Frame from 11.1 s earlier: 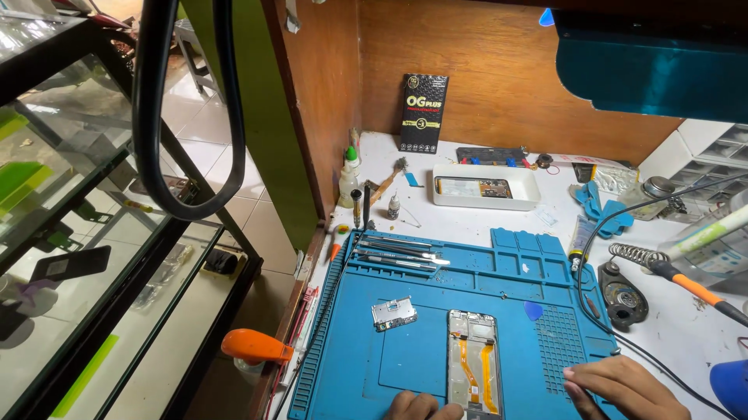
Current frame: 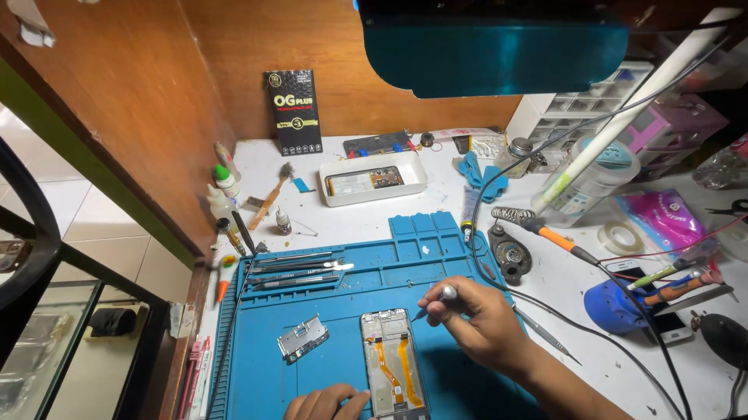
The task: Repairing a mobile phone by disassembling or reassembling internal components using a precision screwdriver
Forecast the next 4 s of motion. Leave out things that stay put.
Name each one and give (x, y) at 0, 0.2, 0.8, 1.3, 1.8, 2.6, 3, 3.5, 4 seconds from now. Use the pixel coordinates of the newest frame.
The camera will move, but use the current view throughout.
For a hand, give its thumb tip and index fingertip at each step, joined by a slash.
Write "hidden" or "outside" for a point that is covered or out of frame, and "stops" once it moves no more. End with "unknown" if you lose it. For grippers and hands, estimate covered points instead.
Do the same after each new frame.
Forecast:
blue precision screwdriver: (436, 302) (462, 378) (459, 404) (439, 409) (431, 403) (429, 407) (432, 404) (431, 407) (437, 398)
left hand: (379, 418)/(367, 394) outside/(372, 411) outside/(385, 417) outside outside outside outside stops
right hand: (433, 313)/(429, 308) (447, 392)/(446, 371) (445, 413)/(453, 402) outside/(439, 396) (436, 419)/(435, 387) (431, 419)/(426, 395) (430, 415)/(425, 384) outside/(430, 405) (438, 409)/(434, 384)

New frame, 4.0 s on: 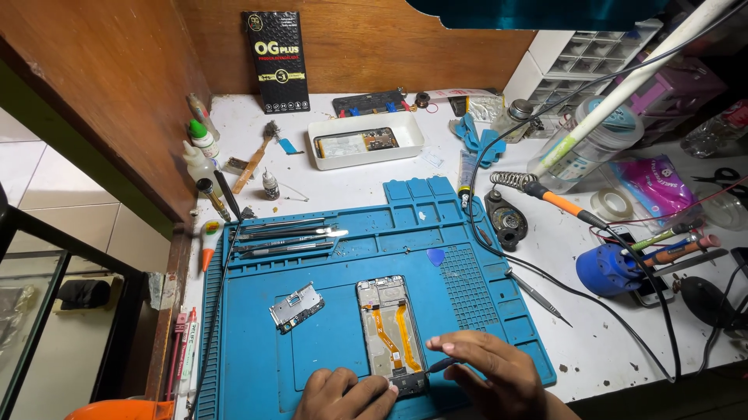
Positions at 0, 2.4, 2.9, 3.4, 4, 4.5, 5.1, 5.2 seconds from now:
blue precision screwdriver: (445, 363) (377, 229) (377, 228) (382, 226) (384, 224) (422, 268) (465, 350) (467, 353)
left hand: (391, 408)/(396, 385) (404, 375)/(378, 386) unknown
right hand: (445, 373)/(443, 349) (382, 228)/(385, 211) (381, 230)/(383, 212) (387, 227)/(390, 209) (390, 224)/(394, 206) (427, 272)/(429, 250) (475, 351)/(479, 327) (475, 355)/(479, 330)

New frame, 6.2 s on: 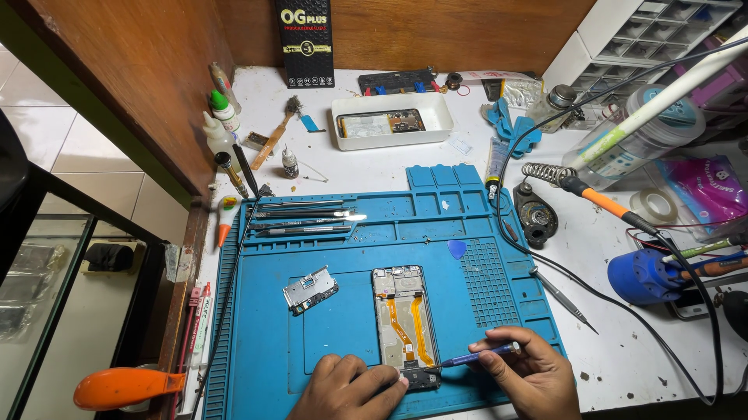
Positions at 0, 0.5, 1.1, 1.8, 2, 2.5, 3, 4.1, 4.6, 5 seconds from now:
blue precision screwdriver: (473, 356) (473, 356) (471, 365) (466, 381) (466, 367) (465, 345) (465, 345) (466, 290) (403, 210) (404, 216)
left hand: (399, 405)/(406, 382) (399, 404)/(405, 382) (399, 406)/(406, 382) (399, 404)/(405, 381) (399, 403)/(406, 381) (400, 405)/(404, 381) (402, 402)/(404, 381) (403, 405)/(406, 380) (400, 400)/(398, 378) (412, 390)/(394, 378)
right hand: (484, 359)/(487, 333) (484, 358)/(488, 333) (482, 367)/(489, 345) (483, 411)/(477, 361) (468, 374)/(476, 336) (474, 338)/(476, 304) (472, 339)/(474, 303) (473, 297)/(479, 263) (411, 205)/(415, 189) (415, 209)/(418, 193)

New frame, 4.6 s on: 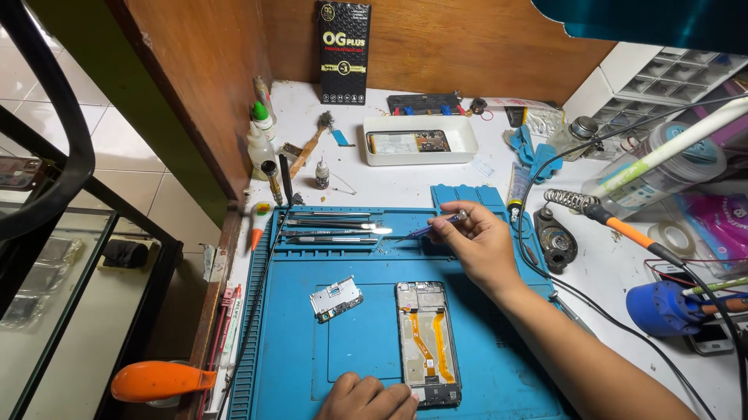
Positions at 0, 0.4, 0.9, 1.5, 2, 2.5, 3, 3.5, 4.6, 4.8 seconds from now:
blue precision screwdriver: (429, 229) (428, 235) (429, 234) (431, 234) (427, 235) (426, 235) (427, 234) (449, 269) (451, 365) (450, 365)
left hand: (416, 417)/(415, 395) (428, 408)/(411, 395) (420, 414)/(415, 394) (418, 415)/(416, 393) (419, 412)/(415, 394) (417, 406)/(415, 394) (418, 413)/(409, 394) (412, 406)/(402, 401) outside/(409, 409) outside/(409, 408)
right hand: (437, 224)/(441, 209) (440, 228)/(443, 213) (439, 228)/(443, 213) (440, 228)/(443, 207) (436, 231)/(438, 211) (433, 233)/(435, 211) (436, 230)/(439, 210) (457, 266)/(456, 241) (463, 358)/(459, 332) (461, 358)/(458, 332)

